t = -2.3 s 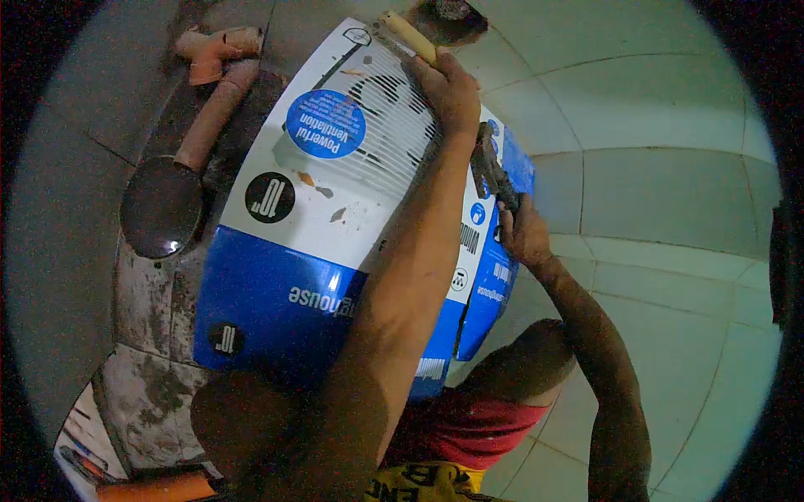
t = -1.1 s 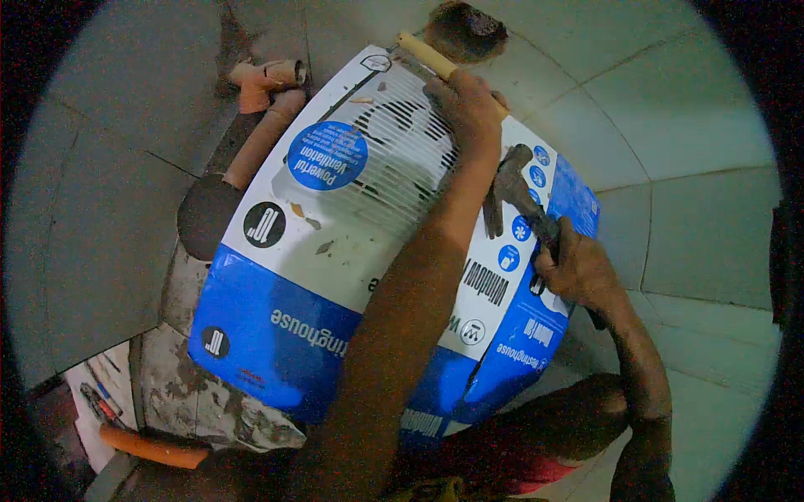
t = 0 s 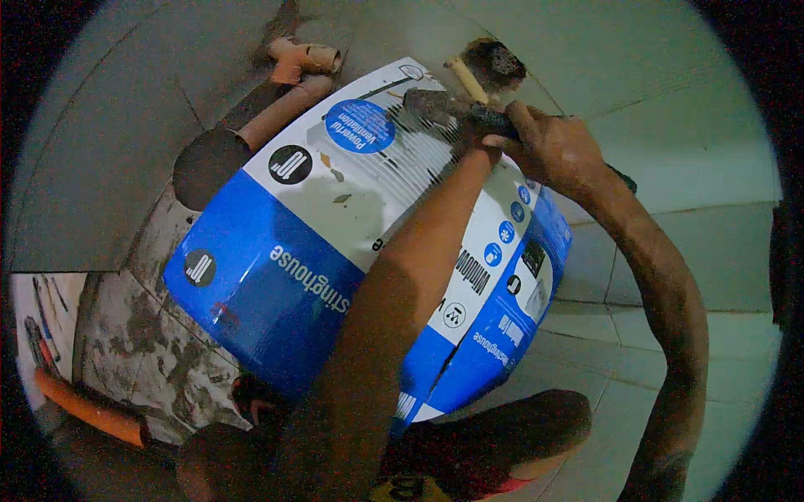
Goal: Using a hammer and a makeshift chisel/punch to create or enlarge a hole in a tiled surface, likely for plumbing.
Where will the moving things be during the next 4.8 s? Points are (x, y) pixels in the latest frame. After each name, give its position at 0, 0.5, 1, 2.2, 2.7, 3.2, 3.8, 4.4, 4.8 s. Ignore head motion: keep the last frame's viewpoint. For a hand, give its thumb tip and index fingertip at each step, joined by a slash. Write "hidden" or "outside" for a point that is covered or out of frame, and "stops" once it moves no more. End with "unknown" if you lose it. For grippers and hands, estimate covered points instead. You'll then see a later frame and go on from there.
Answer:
claw hammer with black handle: (492, 120) (509, 89) (488, 108) (654, 202) (676, 257) (708, 284) (673, 283) (652, 255) (629, 256)
wooden stick with nail (makeshift chisel): (476, 90) (483, 95) (473, 82) (557, 77) (595, 198) (602, 259) (578, 260) (590, 260) (563, 226)
left hand: (508, 108)/(501, 103) (518, 106)/(515, 101) (508, 97)/(495, 86) (570, 88)/(549, 75) (602, 229)/(582, 187) (580, 298)/(564, 256) (571, 294)/(562, 254) (608, 347)/(601, 264) (559, 279)/(577, 249)
right hand: (501, 147)/(525, 123) (517, 107)/(532, 88) (511, 116)/(519, 97) (626, 227)/(641, 228) (635, 267)/(642, 248) (648, 298)/(651, 280) (634, 320)/(621, 279) (625, 298)/(611, 283) (616, 314)/(606, 267)

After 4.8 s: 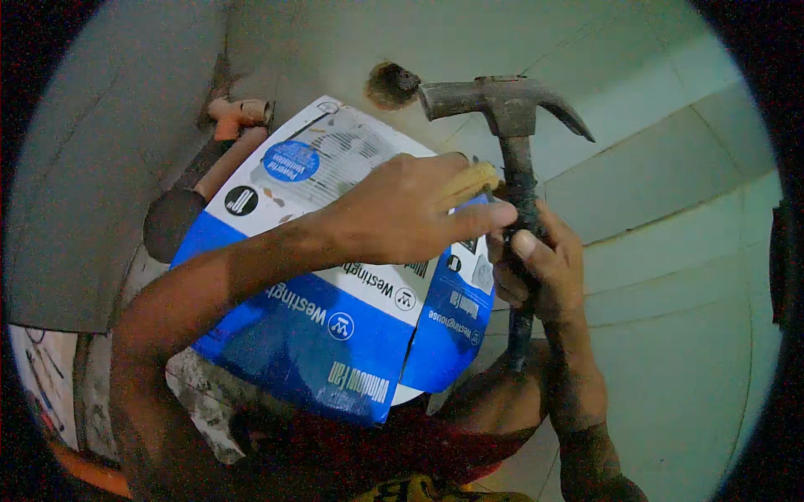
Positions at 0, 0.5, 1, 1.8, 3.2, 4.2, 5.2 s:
claw hammer with black handle: (521, 188) (542, 182) (568, 174) (593, 187) (393, 135) (394, 118) (390, 133)
wooden stick with nail (makeshift chisel): (460, 188) (489, 167) (514, 185) (528, 201) (392, 117) (381, 103) (391, 108)
left hand: (471, 232)/(480, 204) (500, 194)/(509, 176) (548, 198)/(528, 207) (517, 232)/(502, 215) (447, 137)/(440, 123) (441, 128)/(434, 116) (454, 122)/(446, 108)
right hand: (523, 236)/(510, 208) (523, 214)/(514, 216) (564, 201)/(538, 217) (603, 167)/(582, 159) (414, 150)/(422, 128) (417, 130)/(423, 113) (412, 136)/(416, 117)

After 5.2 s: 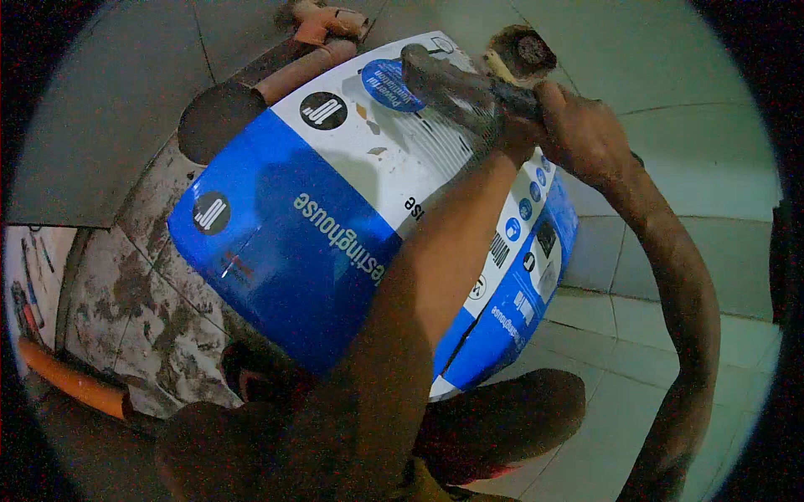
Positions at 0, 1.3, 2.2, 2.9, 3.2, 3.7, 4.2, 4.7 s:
claw hammer with black handle: (515, 100) (527, 118) (530, 107) (530, 91) (533, 100) (524, 122) (532, 89) (526, 96)
wooden stick with nail (makeshift chisel): (502, 73) (506, 91) (502, 81) (514, 95) (507, 78) (518, 94) (515, 94) (503, 72)
left hand: (563, 115)/(558, 98) (550, 134)/(543, 118) (556, 126)/(544, 111) (559, 126)/(550, 120) (559, 128)/(551, 128) (547, 121)/(542, 113) stops
right hand: (537, 115)/(549, 97) (541, 145)/(569, 130) (534, 125)/(556, 112) (545, 119)/(561, 107) (552, 126)/(566, 118) (534, 128)/(550, 113) (547, 118)/(563, 107) (540, 115)/(557, 102)

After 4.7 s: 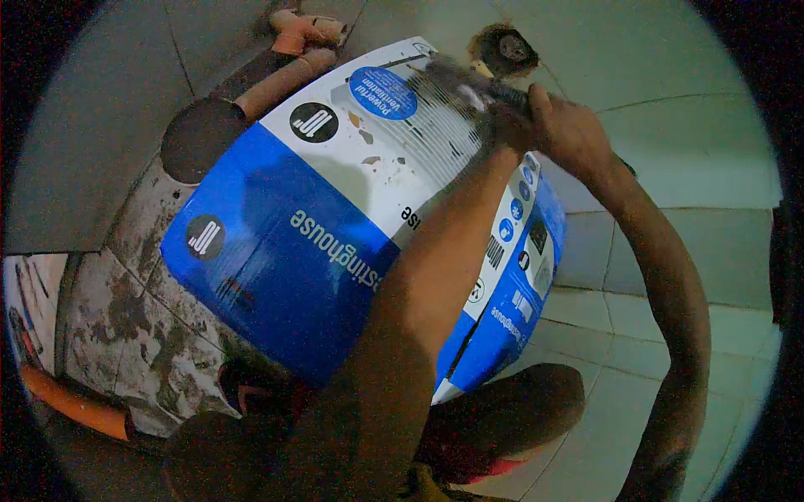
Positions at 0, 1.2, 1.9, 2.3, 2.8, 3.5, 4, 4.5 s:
claw hammer with black handle: (510, 97) (529, 148) (493, 136) (526, 107) (518, 109) (520, 98) (524, 184) (629, 224)
wooden stick with nail (makeshift chisel): (485, 73) (510, 103) (499, 96) (490, 76) (491, 74) (486, 73) (501, 93) (489, 58)
left hand: (538, 121)/(528, 107) (539, 122)/(532, 126) (536, 131)/(531, 120) (508, 104)/(514, 104) (521, 106)/(525, 106) (531, 128)/(526, 115) (524, 108)/(527, 112) (473, 67)/(461, 68)
right hand: (525, 115)/(542, 101) (526, 180)/(557, 169) (494, 166)/(519, 120) (526, 127)/(552, 122) (522, 127)/(547, 120) (521, 121)/(547, 113) (526, 213)/(557, 206) (609, 252)/(623, 257)

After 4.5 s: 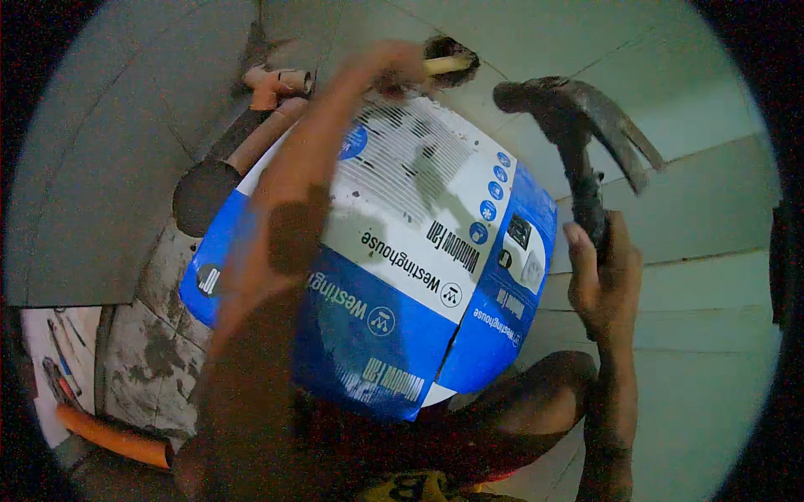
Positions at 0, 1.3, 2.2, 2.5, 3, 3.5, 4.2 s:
claw hammer with black handle: (585, 195) (538, 198) (509, 211) (513, 219) (501, 223) (519, 220) (539, 108)
wooden stick with nail (makeshift chisel): (436, 67) (416, 60) (437, 53) (426, 63) (420, 54) (441, 67) (473, 112)
left hand: (423, 80)/(413, 83) (410, 67)/(412, 53) (428, 68)/(423, 46) (414, 70)/(405, 58) (418, 57)/(404, 54) (450, 85)/(449, 92) (512, 147)/(502, 131)
right hand: (568, 227)/(588, 229) (535, 231)/(547, 245) (509, 243)/(531, 247) (512, 249)/(534, 252) (500, 250)/(527, 254) (516, 251)/(540, 255) (560, 132)/(578, 126)

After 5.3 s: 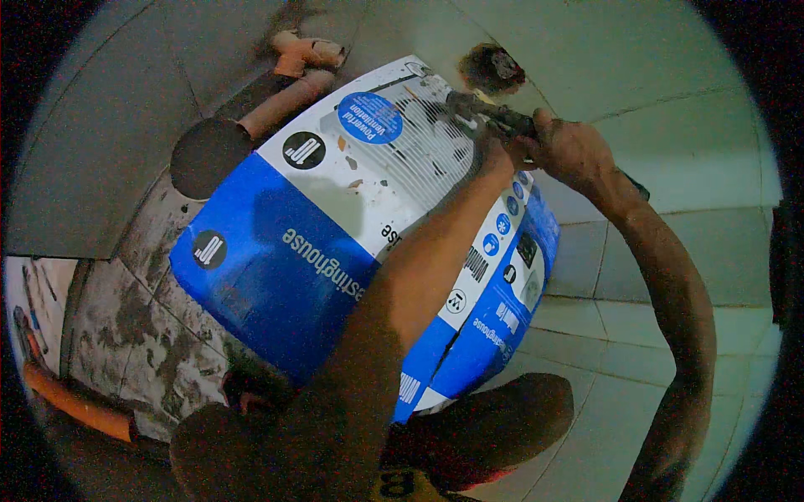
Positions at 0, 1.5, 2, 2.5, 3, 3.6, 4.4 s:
claw hammer with black handle: (518, 123) (496, 148) (512, 125) (509, 135) (517, 128) (503, 131) (521, 102)
wooden stick with nail (makeshift chisel): (492, 125) (497, 122) (488, 101) (500, 116) (484, 99) (495, 110) (501, 115)
left hand: (515, 119)/(528, 125) (512, 125)/(520, 125) (523, 129)/(514, 127) (531, 144)/(518, 143) (524, 127)/(520, 126) (522, 127)/(504, 118) (527, 128)/(506, 122)
right hand: (525, 145)/(546, 130) (516, 168)/(529, 137) (514, 146)/(532, 126) (526, 161)/(550, 146) (522, 145)/(548, 131) (509, 138)/(536, 125) (522, 122)/(546, 114)

